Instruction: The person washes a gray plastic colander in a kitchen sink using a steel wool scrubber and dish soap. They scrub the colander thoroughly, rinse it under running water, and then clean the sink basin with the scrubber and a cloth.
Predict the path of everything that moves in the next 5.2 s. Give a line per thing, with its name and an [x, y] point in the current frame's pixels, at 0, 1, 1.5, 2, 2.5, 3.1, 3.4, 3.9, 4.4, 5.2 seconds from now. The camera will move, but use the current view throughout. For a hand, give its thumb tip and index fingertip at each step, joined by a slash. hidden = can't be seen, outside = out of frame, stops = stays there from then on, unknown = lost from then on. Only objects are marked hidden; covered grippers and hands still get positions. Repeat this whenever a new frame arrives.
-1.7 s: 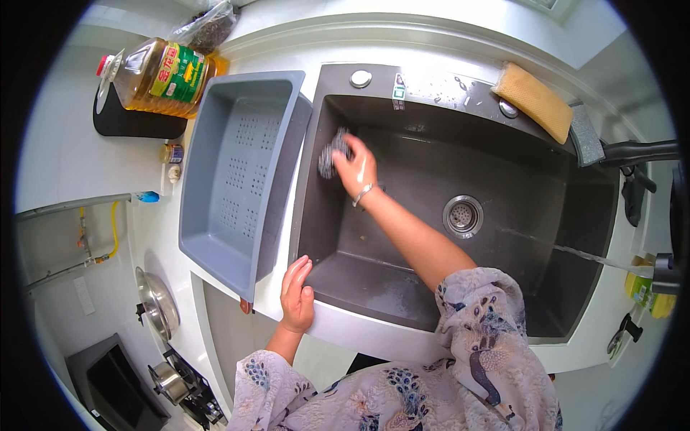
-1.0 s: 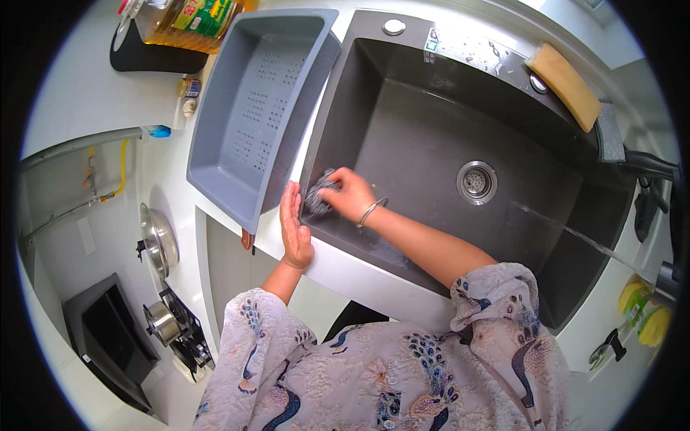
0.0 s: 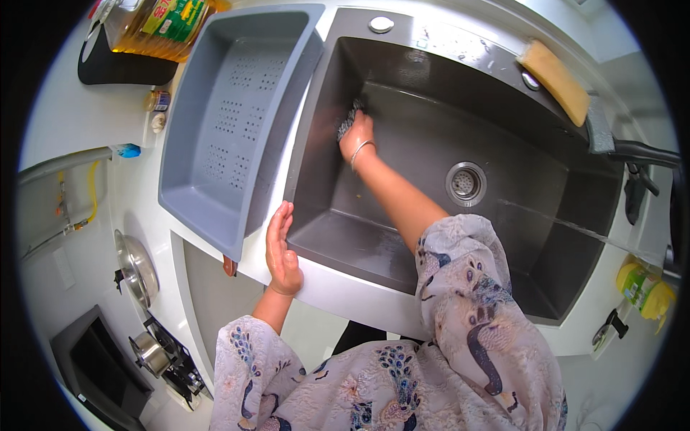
steel wool scrubber: [348, 123] [383, 219] [385, 177] [388, 130] [368, 97] [513, 188] [469, 128] [354, 67] [514, 137] [446, 126]
left hand: [287, 254]/[274, 213] [297, 251]/[288, 214] [296, 254]/[289, 215] [298, 255]/[294, 218] [296, 257]/[296, 223] [308, 248]/[309, 219] [309, 253]/[307, 223] [312, 254]/[308, 225] [310, 255]/[310, 228] [311, 248]/[312, 228]
right hand: [343, 138]/[351, 123] [399, 231]/[385, 230] [398, 191]/[389, 177] [389, 147]/[394, 141] [371, 108]/[373, 97] [506, 192]/[509, 184] [460, 133]/[467, 124] [371, 90]/[354, 75] [506, 135]/[511, 137] [444, 140]/[444, 124]

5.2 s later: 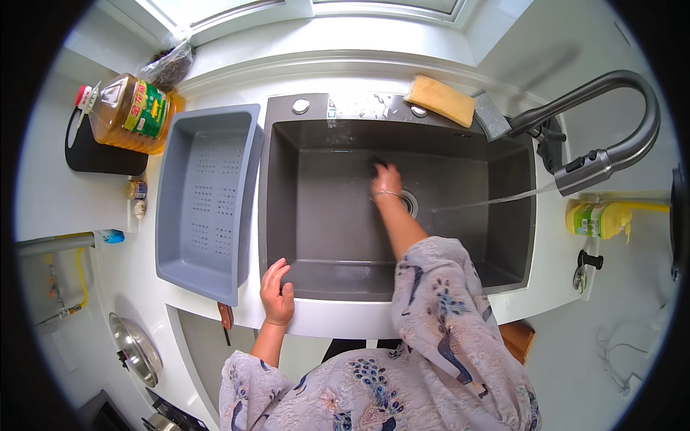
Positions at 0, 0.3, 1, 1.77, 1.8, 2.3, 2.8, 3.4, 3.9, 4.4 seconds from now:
steel wool scrubber: [378, 166] [419, 180] [375, 261] [380, 216] [397, 206] [323, 237] [459, 264] [436, 277] [370, 261] [454, 192]
left hand: [290, 282]/[288, 269] [294, 280]/[289, 266] [294, 278]/[287, 265] [295, 281]/[287, 267] [295, 281]/[287, 267] [294, 282]/[286, 269] [293, 275]/[287, 265] [288, 280]/[287, 266] [277, 282]/[268, 257] [284, 276]/[275, 255]
right hand: [380, 178]/[377, 165] [415, 187]/[413, 179] [387, 265]/[378, 265] [382, 226]/[378, 221] [395, 220]/[394, 214] [338, 240]/[322, 239] [459, 273]/[458, 271] [434, 282]/[435, 281] [373, 266]/[372, 266] [465, 190]/[454, 182]

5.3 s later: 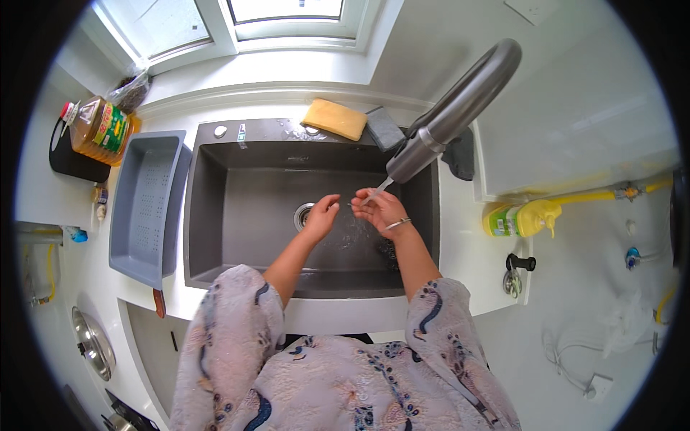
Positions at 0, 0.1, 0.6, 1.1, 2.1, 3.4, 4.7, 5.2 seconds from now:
gray cleaning cloth: [384, 128] [384, 128] [381, 140] [351, 188] [360, 193] [332, 206] [284, 190] [281, 156]
left hand: [337, 207]/[337, 199] [344, 202]/[346, 198] [362, 196]/[360, 202] [340, 173]/[356, 181] [353, 207]/[359, 198] [327, 196]/[328, 192] [274, 183]/[275, 185] [273, 164]/[274, 160]
right hand: [369, 191]/[359, 193] [374, 198]/[369, 199] [384, 161]/[390, 156] [365, 213]/[364, 209] [367, 186]/[366, 179] [342, 202]/[327, 201] [317, 182]/[312, 190] [298, 164]/[301, 162]

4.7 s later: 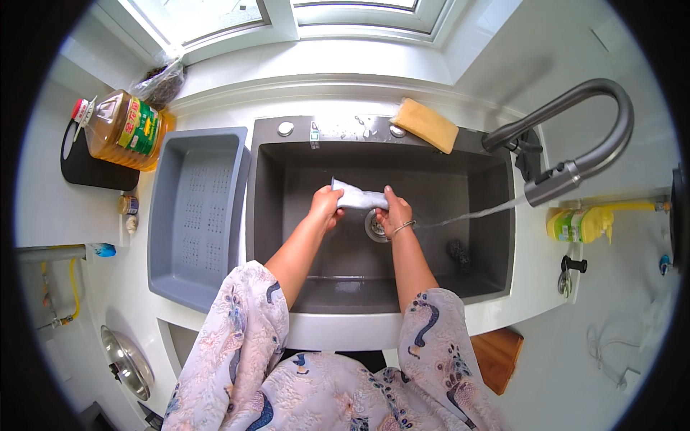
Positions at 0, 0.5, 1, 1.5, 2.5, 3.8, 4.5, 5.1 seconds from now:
gray cleaning cloth: [359, 197] [351, 161] [334, 157] [347, 134] [280, 129] [275, 177] [265, 196] [276, 239]
left hand: [342, 188]/[343, 190] [338, 167]/[338, 162] [315, 156]/[321, 156] [329, 148]/[330, 144] [301, 261]/[297, 248] [266, 253]/[263, 230] [230, 293]/[223, 273] [231, 287]/[224, 268]
right hand: [390, 186]/[383, 194] [365, 166]/[368, 164] [358, 155]/[353, 156] [372, 145]/[377, 146] [271, 147]/[266, 129] [273, 174]/[277, 167] [258, 205]/[268, 191] [267, 231]/[277, 226]

